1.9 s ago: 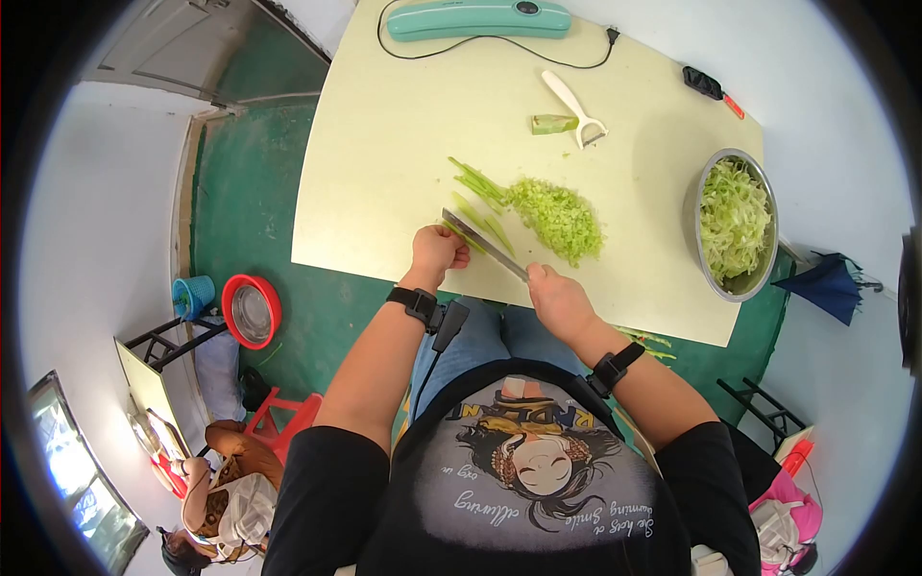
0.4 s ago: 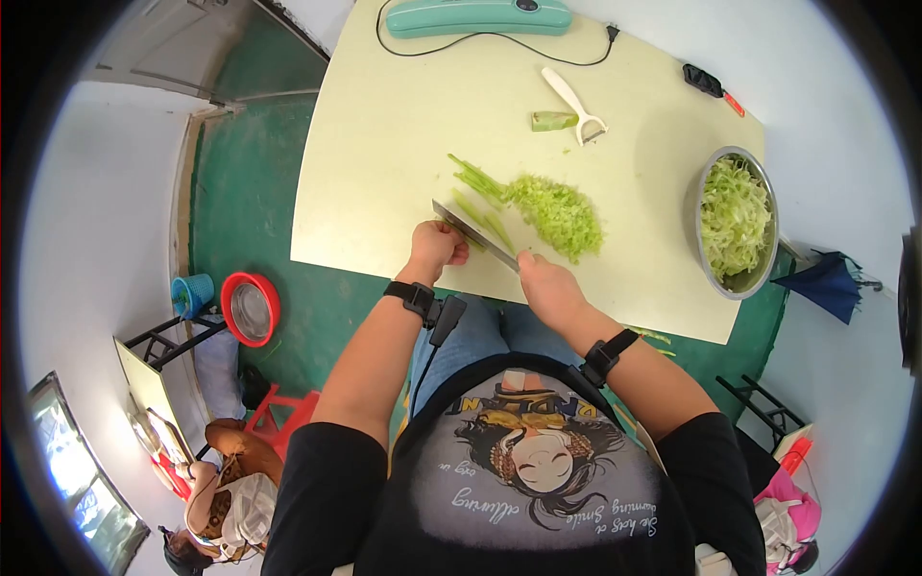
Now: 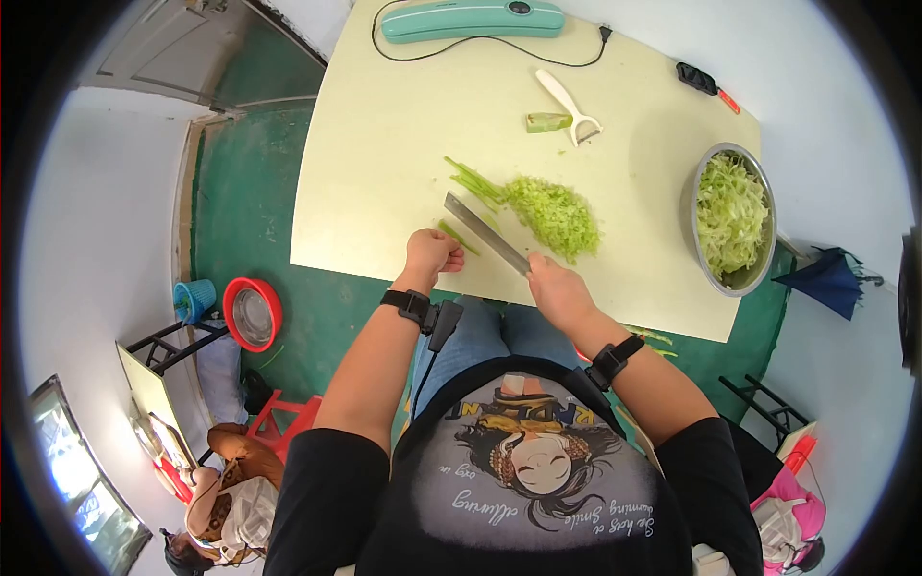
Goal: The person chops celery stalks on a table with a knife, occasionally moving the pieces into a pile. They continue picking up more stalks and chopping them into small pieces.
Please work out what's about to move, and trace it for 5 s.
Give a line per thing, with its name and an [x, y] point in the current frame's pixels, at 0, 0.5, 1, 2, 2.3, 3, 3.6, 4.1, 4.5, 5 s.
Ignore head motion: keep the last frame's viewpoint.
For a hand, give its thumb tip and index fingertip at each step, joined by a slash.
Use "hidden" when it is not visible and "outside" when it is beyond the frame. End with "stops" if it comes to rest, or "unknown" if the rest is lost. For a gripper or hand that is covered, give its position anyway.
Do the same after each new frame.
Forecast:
steel cleaver knife: [487, 233] [478, 238] [469, 242] [496, 246] [490, 246] [510, 231] [495, 262] [506, 240] [486, 242] [486, 243]
green celery stalk piece: [458, 236] [458, 238] [455, 240] [477, 248] [476, 250] [466, 235] [466, 235] [467, 238] stops
left hand: [456, 241]/[457, 245] [456, 240]/[458, 245] [456, 239]/[457, 244] [458, 205]/[453, 184] [466, 265]/[478, 249] [457, 221]/[464, 212] [428, 211]/[428, 212] [454, 232]/[459, 222] [462, 238]/[451, 233] [461, 241]/[450, 238]

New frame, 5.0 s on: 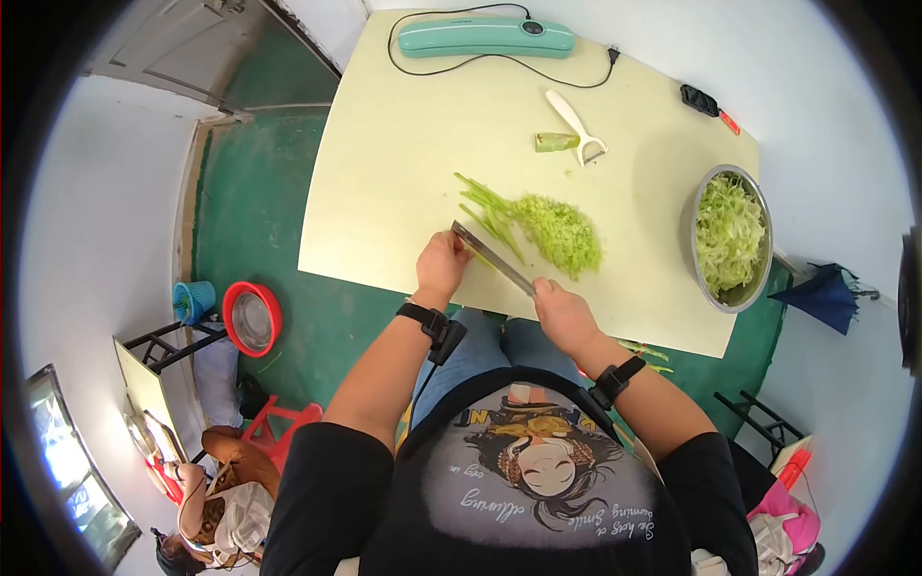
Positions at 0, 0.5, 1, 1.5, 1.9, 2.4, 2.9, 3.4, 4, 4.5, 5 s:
steel cleaver knife: [494, 258] [495, 258] [543, 234] [513, 250] [511, 238] [517, 255] [517, 254] [513, 251] [501, 241] [500, 240] [493, 239]
green celery stalk piece: [480, 258] [481, 255] [496, 237] [480, 251] [473, 249] [483, 254] [485, 259] [491, 243] stops
left hand: [469, 255]/[458, 251] [469, 253]/[458, 249] [503, 249]/[503, 242] [452, 250]/[456, 241] [475, 259]/[479, 250] [466, 249]/[467, 242] [479, 263]/[485, 257] [473, 252]/[481, 241] stops
right hand: [542, 301]/[542, 293] [539, 296]/[544, 289] [576, 286]/[582, 278] [554, 289]/[563, 282] [550, 284]/[554, 276] [554, 299]/[561, 292] [554, 299]/[561, 291] [561, 291]/[564, 285] [552, 279]/[552, 275] [546, 277]/[551, 272] [537, 276]/[545, 269]

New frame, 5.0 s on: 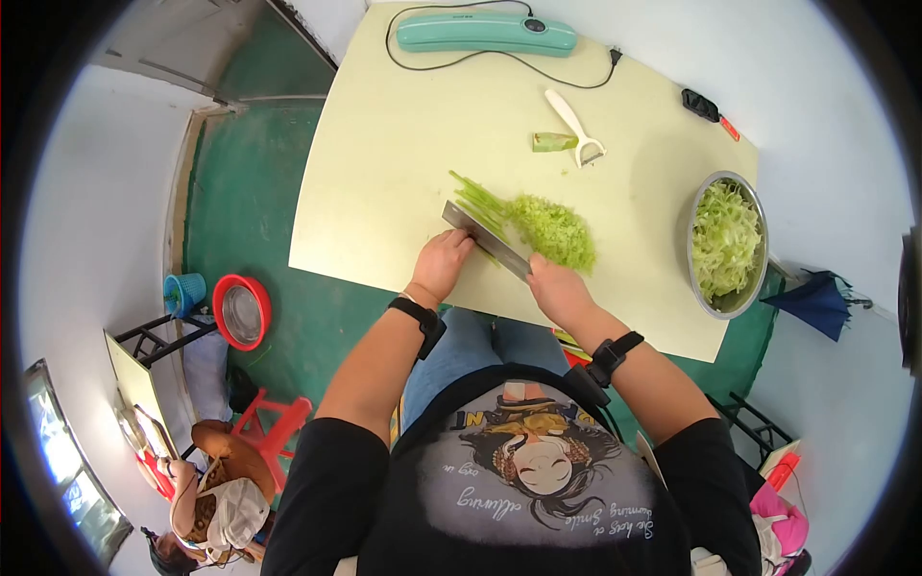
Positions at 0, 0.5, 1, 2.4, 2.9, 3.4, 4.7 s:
steel cleaver knife: [487, 239] [495, 252] [489, 251] [501, 235] [501, 238] [505, 242] [494, 255]
green celery stalk piece: [480, 249] [480, 255] [479, 255] [471, 244] [447, 255] [447, 261] [468, 246]
left hand: [464, 253]/[469, 243] [465, 259]/[469, 251] [467, 255]/[468, 249] [469, 252]/[476, 243] [438, 256]/[440, 240] [435, 265]/[435, 262] [452, 256]/[460, 245]

